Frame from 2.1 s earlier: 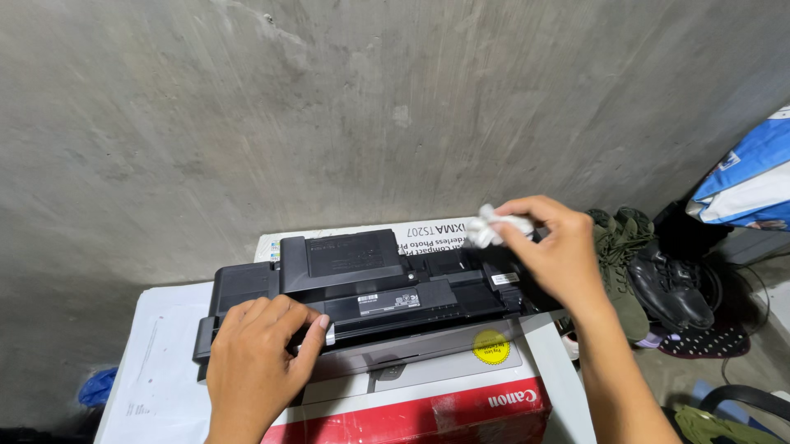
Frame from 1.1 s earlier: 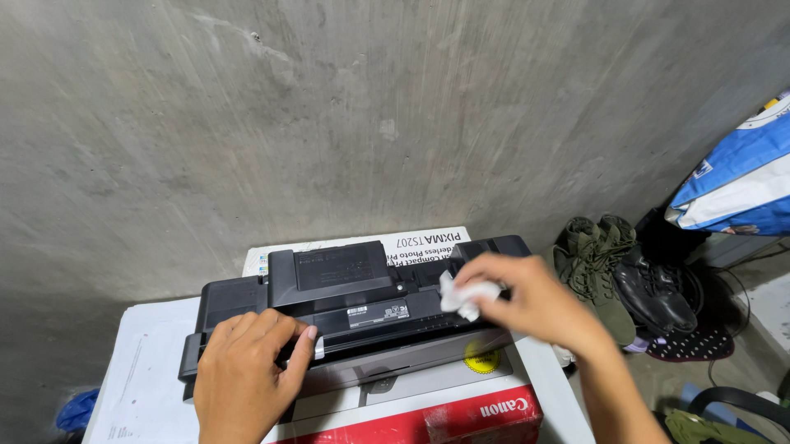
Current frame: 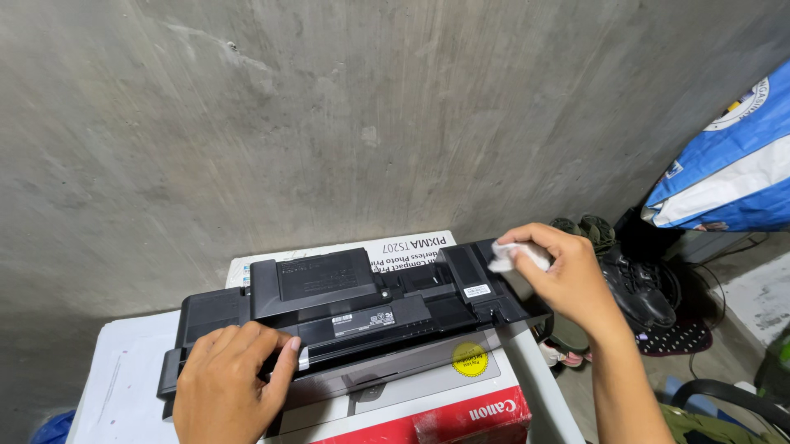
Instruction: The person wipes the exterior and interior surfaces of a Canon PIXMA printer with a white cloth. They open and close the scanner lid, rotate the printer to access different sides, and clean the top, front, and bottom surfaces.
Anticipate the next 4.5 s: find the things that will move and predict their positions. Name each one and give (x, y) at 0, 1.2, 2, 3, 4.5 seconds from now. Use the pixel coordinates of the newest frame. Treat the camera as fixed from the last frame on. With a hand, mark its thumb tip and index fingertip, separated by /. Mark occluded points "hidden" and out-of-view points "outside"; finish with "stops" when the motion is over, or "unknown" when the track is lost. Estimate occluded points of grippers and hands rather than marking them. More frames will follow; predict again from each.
black Canon printer: (349, 323) (365, 322) (368, 316) (374, 312) (391, 316)
crumpled white cloth: (515, 257) (432, 223) (427, 258) (400, 239) (431, 309)
left hand: (294, 337)/(279, 346) (273, 301)/(257, 272) (274, 298)/(251, 272) (273, 295)/(250, 270) (273, 292)/(249, 280)
right hand: (508, 260)/(500, 251) (436, 239)/(430, 231) (438, 279)/(428, 266) (399, 262)/(391, 249) (454, 295)/(441, 295)

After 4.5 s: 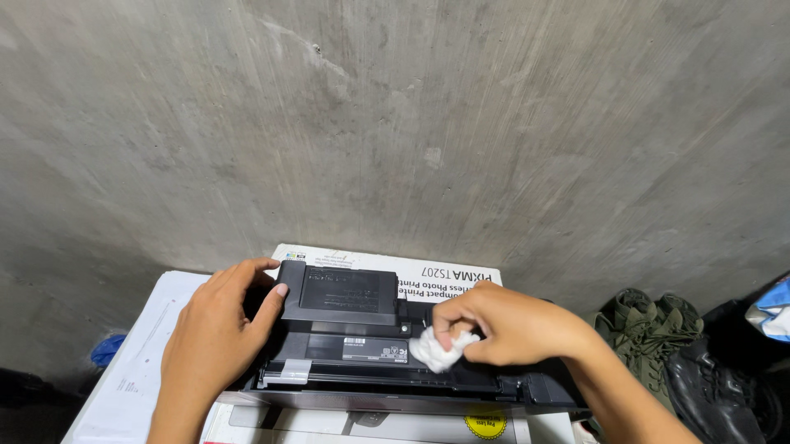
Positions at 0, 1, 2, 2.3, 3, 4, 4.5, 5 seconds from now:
black Canon printer: (395, 343) (383, 342) (385, 344) (384, 346) (378, 340) (396, 349) (396, 357) (395, 359)
crumpled white cloth: (439, 349) (410, 305) (411, 272) (423, 299) (427, 266) (414, 285) (422, 277) (422, 275)
left hand: (286, 284)/(270, 266) (283, 286)/(270, 265) (281, 295)/(273, 267) (284, 297)/(279, 271) (392, 319)/(376, 259) (401, 329)/(375, 260) (405, 342)/(379, 265) (352, 348)/(332, 242)
right hand: (468, 342)/(453, 338) (410, 313)/(404, 308) (419, 265)/(418, 248) (426, 282)/(415, 272) (418, 272)/(418, 262) (399, 277)/(389, 268) (410, 262)/(409, 260) (405, 305)/(398, 273)

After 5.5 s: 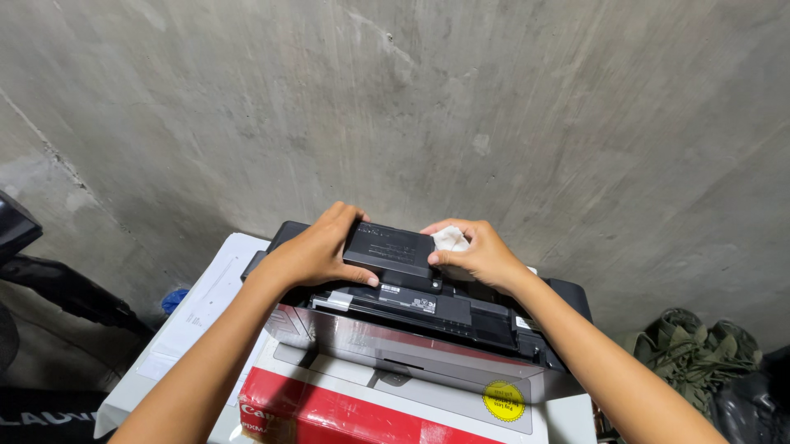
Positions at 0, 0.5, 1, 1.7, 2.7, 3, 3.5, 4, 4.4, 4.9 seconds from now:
black Canon printer: (410, 308) (414, 309) (412, 310) (412, 310) (406, 307) (409, 306) (407, 305) (414, 307) (400, 313) (359, 306)
crumpled white cloth: (449, 239) (437, 239) (439, 239) (440, 239) (456, 238) (454, 269) (450, 271) (458, 264) (363, 235) (310, 212)
left hand: (374, 288)/(365, 221) (373, 285)/(360, 217) (358, 238)/(355, 231) (369, 231)/(367, 237) (365, 226)/(368, 234) (372, 234)/(368, 240) (373, 232)/(369, 240) (348, 205)/(361, 205) (250, 237)/(285, 221) (248, 278)/(265, 221)
right hand: (429, 261)/(425, 239) (401, 253)/(399, 236) (397, 248)/(398, 241) (398, 244)/(399, 247) (445, 210)/(435, 205) (417, 235)/(419, 251) (411, 236)/(411, 257) (437, 223)/(432, 234) (378, 248)/(350, 219) (319, 213)/(303, 204)

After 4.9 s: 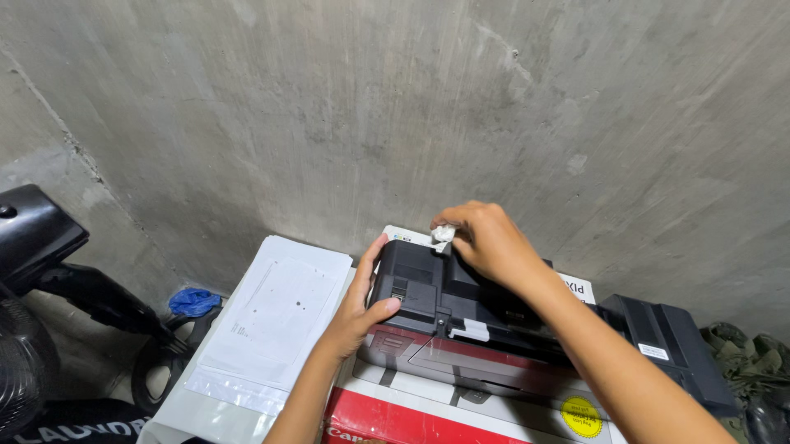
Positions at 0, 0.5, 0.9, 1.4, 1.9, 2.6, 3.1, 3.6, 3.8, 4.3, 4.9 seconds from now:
black Canon printer: (518, 340) (508, 330) (500, 326) (499, 326) (496, 318) (495, 326) (493, 325) (495, 328) (496, 330) (500, 329) (494, 311)
crumpled white cloth: (443, 234) (430, 243) (430, 249) (422, 262) (370, 262) (394, 249) (394, 286) (437, 260) (388, 272) (386, 279) (384, 276)
left hand: (397, 307)/(383, 239) (390, 300)/(367, 231) (384, 295)/(360, 226) (380, 297)/(355, 229) (375, 298)/(352, 228) (377, 297)/(346, 228) stops
right hand: (453, 236)/(437, 226) (437, 241)/(425, 237) (430, 251)/(429, 247) (428, 260)/(419, 258) (385, 266)/(372, 255) (401, 260)/(392, 244) (407, 321)/(377, 285) (423, 271)/(421, 257) (409, 287)/(387, 275) (390, 293)/(389, 272) (381, 281)/(371, 268)

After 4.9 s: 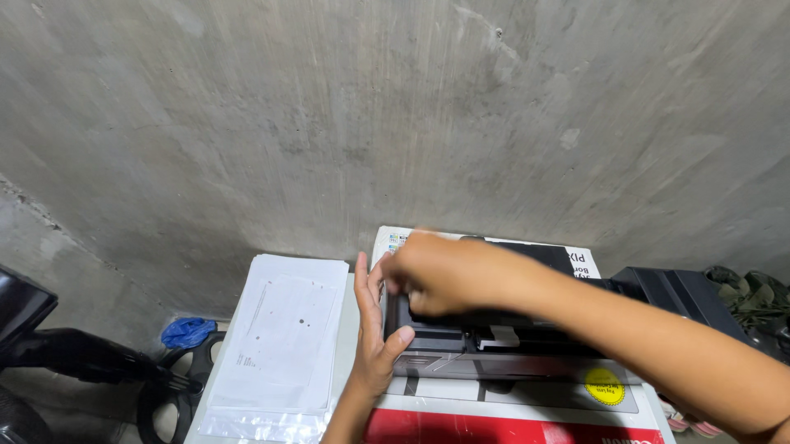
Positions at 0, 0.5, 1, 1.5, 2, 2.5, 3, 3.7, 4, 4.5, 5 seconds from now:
black Canon printer: (543, 321) (546, 323) (559, 325) (545, 323) (533, 316) (469, 328) (425, 351) (447, 338) (465, 352) (499, 392) (485, 388)
crumpled white cloth: (420, 304) (419, 303) (463, 261) (753, 386) hidden hidden hidden hidden hidden hidden hidden
left hand: (413, 332)/(362, 255) (410, 334)/(360, 256) (412, 329)/(372, 254) (371, 259)/(395, 243) (369, 244)/(400, 255) (269, 368)/(317, 346) outside outside outside outside/(411, 436) (391, 397)/(407, 353)
right hand: (418, 310)/(404, 296) (423, 316)/(410, 291) (462, 266)/(457, 261) outside/(767, 336) (756, 352)/(713, 327) (648, 249)/(601, 240) (531, 187)/(496, 196) (508, 187)/(494, 189) (520, 235)/(510, 212) (563, 431)/(542, 385) outside

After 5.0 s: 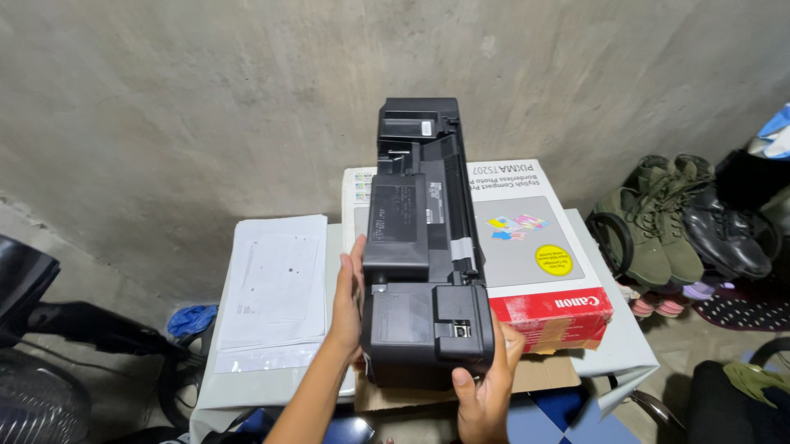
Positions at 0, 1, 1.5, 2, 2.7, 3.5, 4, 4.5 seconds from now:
black Canon printer: (422, 234) (431, 234) (418, 227) (457, 201) (501, 185) (495, 173) (484, 177) (480, 175)
left hand: (345, 253)/(365, 236) (384, 104)/(389, 109) (389, 96)/(407, 113) (361, 80)/(381, 85) (361, 191)/(341, 191) (373, 176)/(343, 177) (431, 129)/(427, 123) (429, 124)/(426, 116)
right hand: (456, 365)/(486, 308) (491, 357)/(495, 304) (496, 332)/(492, 301) (618, 260)/(567, 258) (650, 118)/(609, 151) (597, 111)/(576, 119) (549, 113)/(539, 99) (535, 125)/(530, 113)

